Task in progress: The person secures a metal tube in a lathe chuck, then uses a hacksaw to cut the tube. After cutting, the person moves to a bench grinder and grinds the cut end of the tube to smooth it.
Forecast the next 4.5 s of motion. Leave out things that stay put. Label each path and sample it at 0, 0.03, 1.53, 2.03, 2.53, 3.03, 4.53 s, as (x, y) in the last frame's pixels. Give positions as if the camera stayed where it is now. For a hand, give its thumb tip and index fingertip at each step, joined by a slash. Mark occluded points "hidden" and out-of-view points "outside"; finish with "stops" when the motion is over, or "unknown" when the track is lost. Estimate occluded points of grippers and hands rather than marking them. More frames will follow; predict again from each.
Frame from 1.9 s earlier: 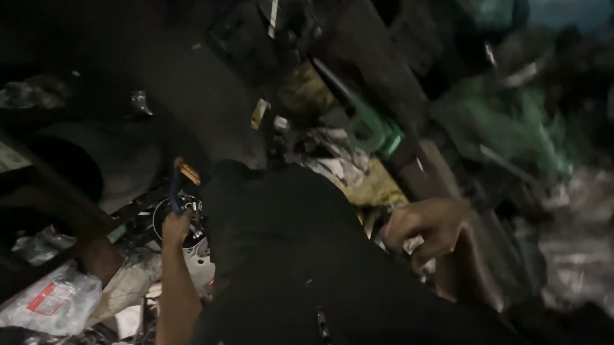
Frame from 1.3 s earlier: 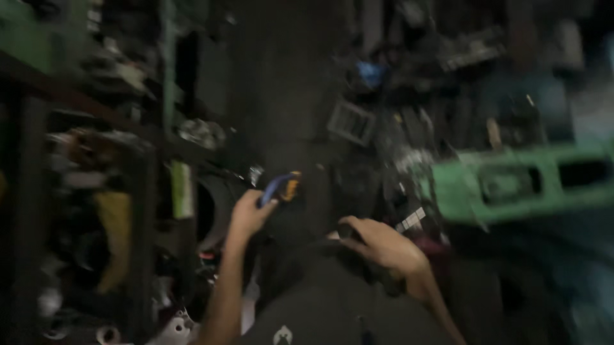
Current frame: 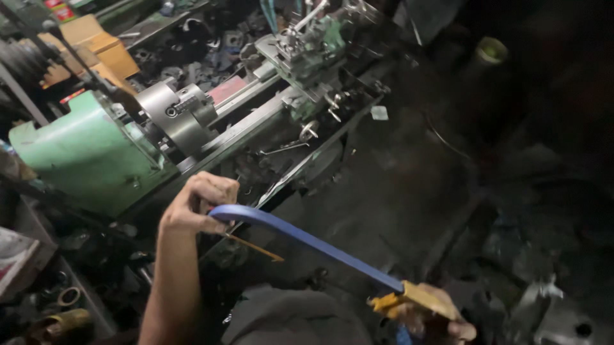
blue and yellow hacksaw: (321, 257) (322, 253) (270, 121) (256, 107) stops
T-shaped chuck key: hidden hidden hidden (221, 169) (228, 195) (212, 189) (212, 91)
steel lathe chuck: (176, 117) (176, 117) (176, 117) (176, 117) (176, 117) (176, 117) (169, 105)
left hand: (220, 234)/(227, 221) (224, 225)/(230, 214) (249, 173)/(257, 182) (282, 140)/(273, 136) (240, 202)/(231, 202) (226, 194)/(221, 194) (198, 120)/(198, 99)
right hand: (440, 306)/(421, 295) (441, 302)/(421, 293) (305, 141)/(300, 139) (306, 136)/(305, 143) (327, 142)/(321, 143) (314, 156)/(311, 159) (308, 137)/(300, 142)

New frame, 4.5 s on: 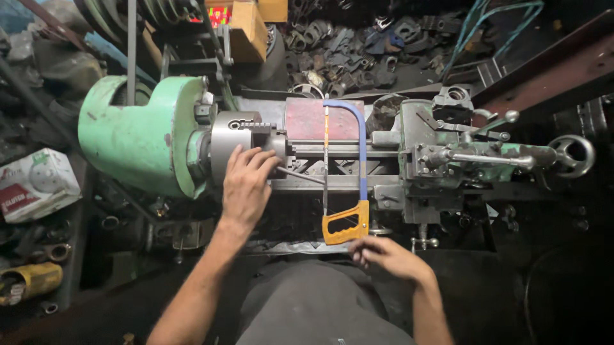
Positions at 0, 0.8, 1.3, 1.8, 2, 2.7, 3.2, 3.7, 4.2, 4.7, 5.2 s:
T-shaped chuck key: (290, 173) (278, 170) (265, 164) (265, 164) (263, 167) (268, 170) (255, 166) (270, 168) (254, 165) (258, 164) (260, 169)
small metal tube: hidden hidden (337, 178) (322, 178) (320, 176) (320, 173) (300, 150) stops
left hand: (261, 179)/(276, 158) (270, 177)/(278, 162) (273, 193)/(254, 173) (266, 158)/(258, 142) (268, 180)/(252, 173) (293, 206)/(283, 203) (264, 164)/(260, 148) (289, 191)/(261, 154) (270, 160)/(234, 125) (289, 189)/(289, 172) (292, 188)/(286, 171)
right hand: (362, 254)/(351, 249) (298, 174)/(300, 175) (346, 177)/(343, 171) (327, 180)/(324, 174) (319, 178)/(319, 175) (315, 176)/(314, 176) (303, 159)/(303, 152) stops

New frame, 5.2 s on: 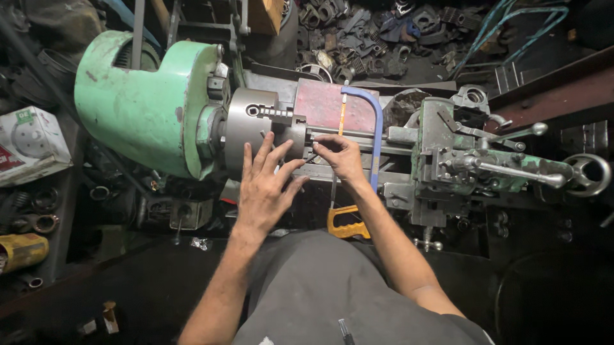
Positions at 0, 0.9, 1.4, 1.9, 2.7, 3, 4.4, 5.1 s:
T-shaped chuck key: (279, 158) (291, 143) (279, 152) (279, 152) (281, 158) (285, 158) (283, 154) (285, 162)
left hand: (306, 180)/(302, 161) (279, 170)/(300, 131) (288, 164)/(288, 138) (287, 161)/(285, 139) (287, 159)/(282, 137) (290, 164)/(293, 141) (284, 172)/(285, 145) (262, 190)/(283, 166)
right hand: (315, 147)/(315, 140) (316, 150)/(317, 137) (316, 151)/(316, 141) (317, 150)/(317, 142) (317, 148)/(317, 140) (317, 148)/(317, 140) (293, 161)/(297, 139) (294, 177)/(296, 167)

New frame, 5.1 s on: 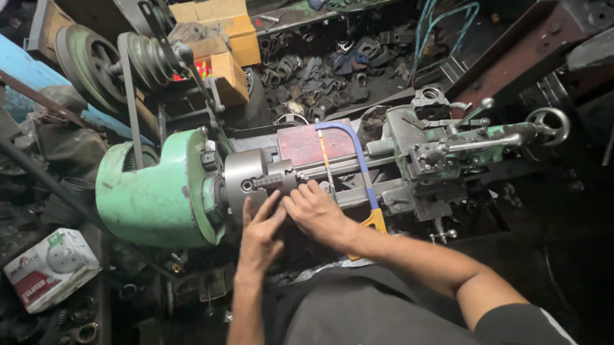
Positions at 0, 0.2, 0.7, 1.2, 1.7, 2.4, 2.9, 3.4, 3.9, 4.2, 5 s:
T-shaped chuck key: (286, 203) (291, 207) (303, 216) (312, 224) (311, 227) (357, 230) (355, 226) (353, 233) (359, 235) (359, 207) (351, 155)
left hand: (274, 235)/(285, 208) (289, 231)/(292, 211) (293, 243)/(301, 217) (287, 242)/(303, 218) (297, 247)/(303, 225) (255, 263)/(252, 255) (232, 277)/(195, 276) (247, 236)/(238, 229) (229, 153)/(220, 148) (230, 201)/(227, 195) (220, 287)/(189, 290)
right hand: (298, 214)/(297, 204) (299, 233)/(298, 212) (300, 162)/(322, 139) (329, 160)/(338, 138) (337, 211)/(331, 211) (346, 216)/(337, 237) (350, 230)/(346, 226) (352, 236)/(346, 233) (358, 232)/(359, 237) (354, 213)/(354, 210) (344, 152)/(341, 147)

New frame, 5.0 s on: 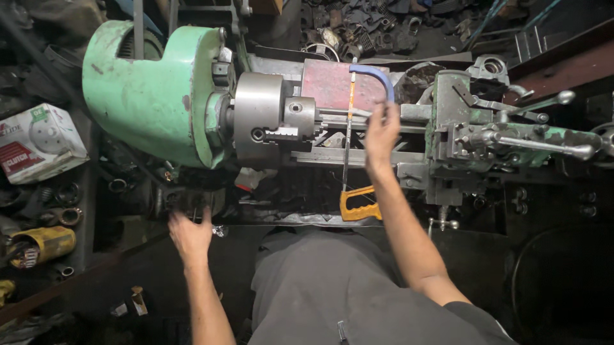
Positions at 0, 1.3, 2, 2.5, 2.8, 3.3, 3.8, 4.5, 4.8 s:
T-shaped chuck key: (380, 113) (355, 122) (378, 158) (378, 162) (373, 177) (363, 149) (393, 105) (354, 128) (362, 122)
left hand: (208, 207)/(177, 202) (219, 202)/(184, 192) (219, 196)/(202, 183) (235, 148)/(228, 133) (249, 75)/(236, 59) (246, 162)/(236, 162) (226, 180)/(220, 175) (219, 201)/(184, 188) (218, 197)/(184, 189)
right hand: (374, 107)/(372, 101) (358, 118)/(355, 113) (373, 157)/(369, 156) (373, 166)/(369, 165) (371, 177)/(366, 178) (359, 149)/(352, 151) (392, 103)/(385, 108) (354, 122)/(351, 130) (364, 118)/(360, 122)

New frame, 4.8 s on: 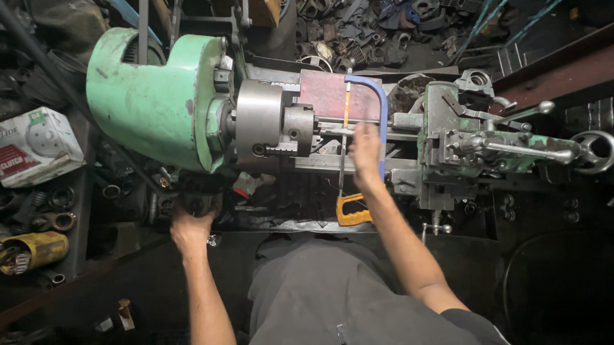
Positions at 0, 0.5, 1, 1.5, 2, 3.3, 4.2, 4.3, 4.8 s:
T-shaped chuck key: (357, 129) (362, 146) (361, 164) (361, 164) (361, 158) (352, 134) (375, 154) (376, 154) (388, 158)
left hand: (214, 203)/(180, 195) (215, 210)/(181, 198) (231, 192)/(226, 185) (234, 160)/(222, 142) (247, 177)/(237, 166) (215, 212)/(190, 187) (224, 194)/(212, 184) (228, 187)/(220, 181) (238, 168)/(232, 158)
right hand: (360, 126)/(355, 129) (359, 143)/(358, 151) (358, 161)/(358, 168) (360, 162)/(358, 170) (360, 153)/(357, 163) (346, 132)/(345, 139) (377, 149)/(372, 156) (378, 150)/(373, 157) (386, 155)/(381, 161)

